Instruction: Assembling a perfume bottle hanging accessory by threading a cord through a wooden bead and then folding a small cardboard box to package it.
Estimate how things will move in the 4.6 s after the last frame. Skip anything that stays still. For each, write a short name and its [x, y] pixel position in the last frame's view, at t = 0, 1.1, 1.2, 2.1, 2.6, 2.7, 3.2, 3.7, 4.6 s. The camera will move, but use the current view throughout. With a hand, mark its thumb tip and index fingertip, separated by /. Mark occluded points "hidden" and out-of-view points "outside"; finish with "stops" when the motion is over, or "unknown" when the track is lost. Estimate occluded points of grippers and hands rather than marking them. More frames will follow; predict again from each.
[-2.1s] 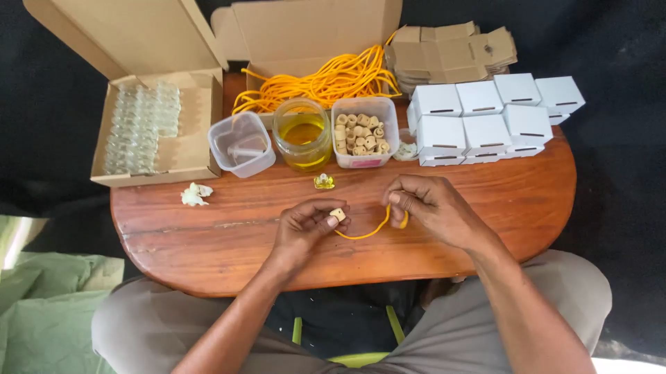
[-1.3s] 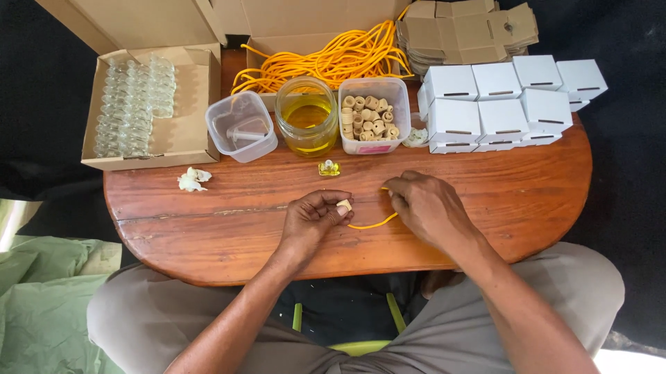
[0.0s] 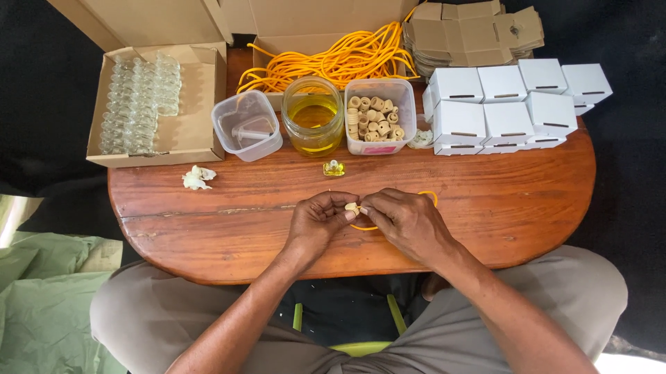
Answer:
short orange cord: [373, 229] [374, 230] [374, 230] [374, 229] [376, 229] [376, 229] [376, 229] [372, 229] [377, 214]
left hand: [358, 216]/[359, 198] [349, 203]/[357, 201] [347, 202]/[358, 198] [348, 203]/[357, 199] [348, 203]/[358, 200] [347, 202]/[358, 199] [348, 203]/[356, 197] [344, 199]/[349, 194] [350, 204]/[350, 198]
right hand: [368, 207]/[366, 213] [365, 208]/[362, 212] [367, 207]/[362, 209] [367, 210]/[360, 207] [366, 208]/[360, 205] [366, 208]/[362, 206] [364, 209]/[358, 207] [361, 207]/[352, 204] [359, 212]/[353, 199]

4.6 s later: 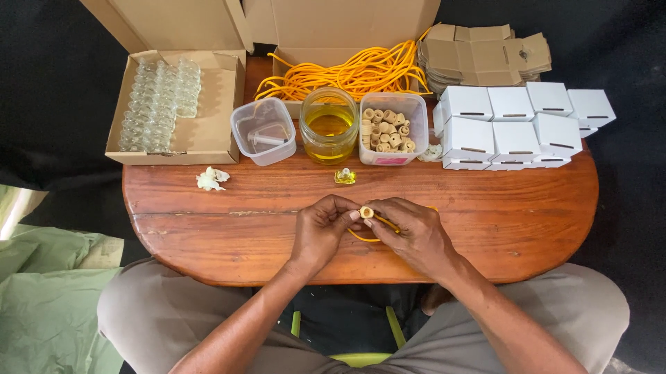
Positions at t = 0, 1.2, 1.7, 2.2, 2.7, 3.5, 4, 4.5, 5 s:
wooden bead cap: [366, 213] [424, 191] [424, 191] [425, 192] [426, 193] [413, 196] [370, 227] [367, 228] [406, 200]
short orange cord: [387, 223] [381, 210] [377, 212] [374, 209] [372, 210] [370, 212] [356, 254] [360, 253] [383, 222]
left hand: [360, 213]/[360, 207] [325, 216]/[321, 214] [317, 218]/[313, 218] [313, 217]/[307, 218] [310, 216]/[305, 215] [332, 214]/[332, 212] [368, 237]/[371, 215] [366, 228]/[372, 243] [374, 233]/[368, 251]
right hand: [370, 220]/[365, 207] [423, 202]/[423, 193] [425, 199]/[424, 192] [426, 200]/[426, 193] [426, 200]/[426, 193] [411, 203]/[404, 190] [376, 233]/[367, 222] [369, 230]/[364, 220] [401, 200]/[402, 203]

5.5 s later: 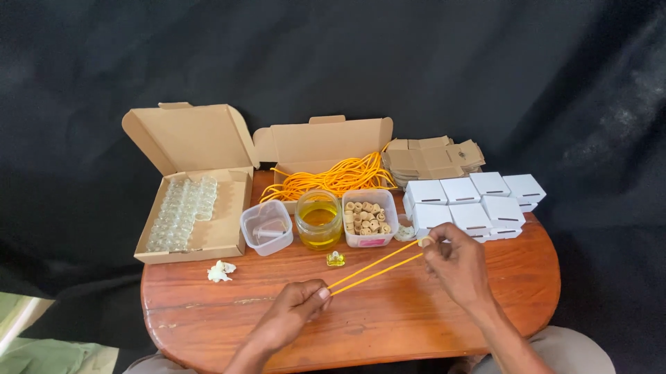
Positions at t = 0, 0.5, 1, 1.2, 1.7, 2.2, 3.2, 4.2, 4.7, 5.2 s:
wooden bead cap: [424, 242] [423, 247] [416, 288] [416, 288] [416, 288] [416, 288] hidden [408, 271] [399, 270] [365, 296]
short orange cord: [373, 270] [376, 280] [361, 311] [355, 302] [349, 296] [351, 290] [339, 298] [357, 288] [354, 294] [346, 277]
left hand: [330, 291]/[318, 312] [338, 305]/[330, 326] [357, 311]/[353, 328] [351, 304]/[351, 318] [353, 299]/[355, 305] [342, 291]/[343, 300] [312, 277]/[314, 278] [304, 294]/[309, 290] [315, 286]/[310, 282] [365, 308]/[362, 294]
right hand: [424, 244]/[429, 249] [419, 250]/[423, 253] [351, 319]/[341, 298] [356, 305]/[366, 312] [358, 294]/[354, 296] [367, 290]/[364, 295] [356, 313]/[358, 315] [394, 272]/[384, 267] [392, 285]/[390, 268] [367, 311]/[358, 289]

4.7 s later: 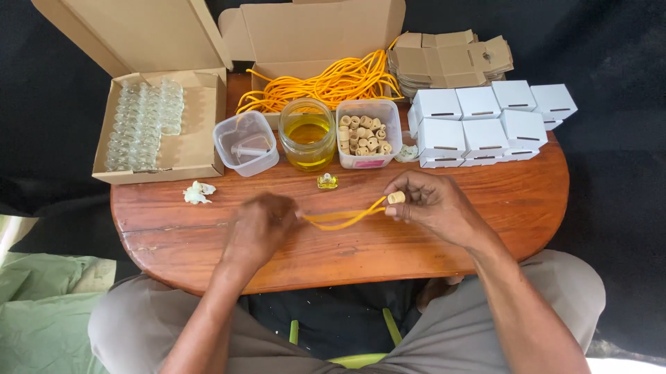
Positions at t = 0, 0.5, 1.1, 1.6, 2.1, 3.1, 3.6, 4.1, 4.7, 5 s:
wooden bead cap: [396, 197] [356, 225] [345, 226] [346, 234] [343, 230] [371, 200] [359, 211] [353, 219] [356, 221] [353, 225]
short orange cord: [343, 220] [336, 202] [340, 212] [360, 236] [366, 229] [394, 208] [372, 212] [364, 219] stops
small glass bottle of yellow perfume: [328, 182] [328, 182] [328, 182] [328, 182] [328, 182] [341, 214] [348, 225] [349, 228] [352, 233] [350, 239]
left hand: [302, 211]/[297, 206] [355, 236]/[352, 222] [345, 228]/[345, 225] [346, 235]/[346, 233] [339, 230]/[343, 230] [347, 220]/[339, 212] [351, 238]/[351, 222] [355, 234]/[355, 221] [349, 228]/[360, 222] [349, 228]/[359, 234]
right hand: [387, 212]/[386, 194] [357, 237]/[348, 216] [361, 236]/[363, 232] [346, 246]/[329, 216] [347, 237]/[344, 226] [376, 208]/[367, 190] [370, 212]/[355, 206] [361, 219]/[352, 217] [361, 222]/[355, 220] [357, 226]/[347, 219]

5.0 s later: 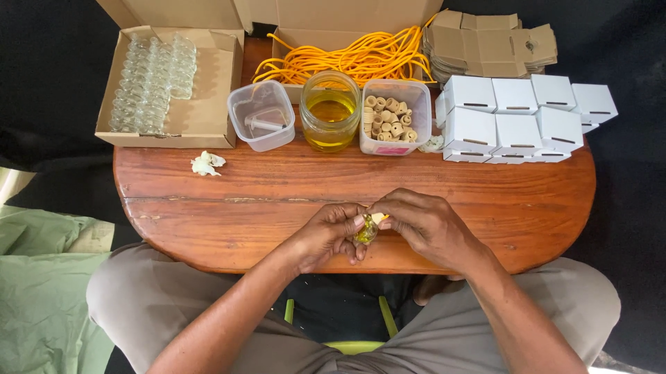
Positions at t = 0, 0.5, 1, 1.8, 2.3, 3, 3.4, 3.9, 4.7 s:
short orange cord: [386, 216] [397, 215] [394, 214] [389, 212] [456, 209] [454, 197] [442, 186] [436, 187] [432, 187]
small glass bottle of yellow perfume: [365, 230] [366, 223] [364, 225] [364, 222] [362, 221] [365, 216] [360, 213] [356, 204] [366, 207]
left hand: [365, 218]/[374, 225] [367, 221]/[374, 212] [369, 223]/[375, 213] [367, 221]/[374, 211] [367, 221]/[373, 210] [369, 219]/[372, 207] [363, 216]/[367, 206] [361, 215]/[362, 204] [376, 226]/[371, 214]
right hand: [378, 218]/[367, 210] [377, 223]/[371, 191] [377, 214]/[391, 225] [380, 219]/[386, 218] [378, 215]/[385, 218] [376, 212]/[386, 211] [373, 216]/[385, 215] [369, 205]/[389, 218] [371, 199]/[391, 221]

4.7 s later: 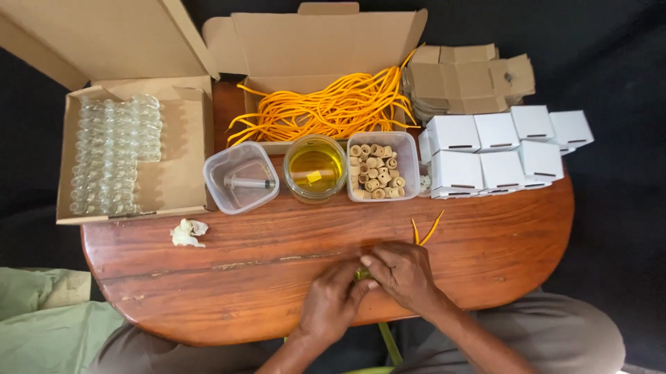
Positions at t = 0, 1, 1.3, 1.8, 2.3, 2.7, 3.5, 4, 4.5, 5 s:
wooden bead cap: hidden hidden hidden hidden hidden hidden [344, 232] [346, 234] [321, 218] [315, 215]
short orange cord: [425, 237] [426, 247] [428, 254] [433, 251] [431, 250] [435, 258] [400, 235] [380, 249] [372, 229] [365, 224]
small glass bottle of yellow perfume: [362, 274] [359, 261] [360, 262] [364, 264] [360, 263] [356, 260] [331, 235] [332, 236] [309, 223] [309, 221]
left hand: [373, 281]/[365, 264] [371, 271]/[367, 255] [370, 273]/[369, 258] [374, 274]/[369, 261] [371, 271]/[367, 259] [370, 267]/[364, 254] [343, 244]/[340, 229] [345, 247]/[343, 230] [321, 230]/[316, 212] [321, 231]/[315, 212]
right hand: [365, 256]/[387, 272] [369, 249]/[380, 261] [370, 258]/[384, 271] [371, 255]/[384, 271] [368, 256]/[386, 269] [370, 266]/[381, 267] [454, 227]/[447, 241] [369, 260]/[376, 240] [416, 234]/[407, 230] [416, 234]/[410, 232]

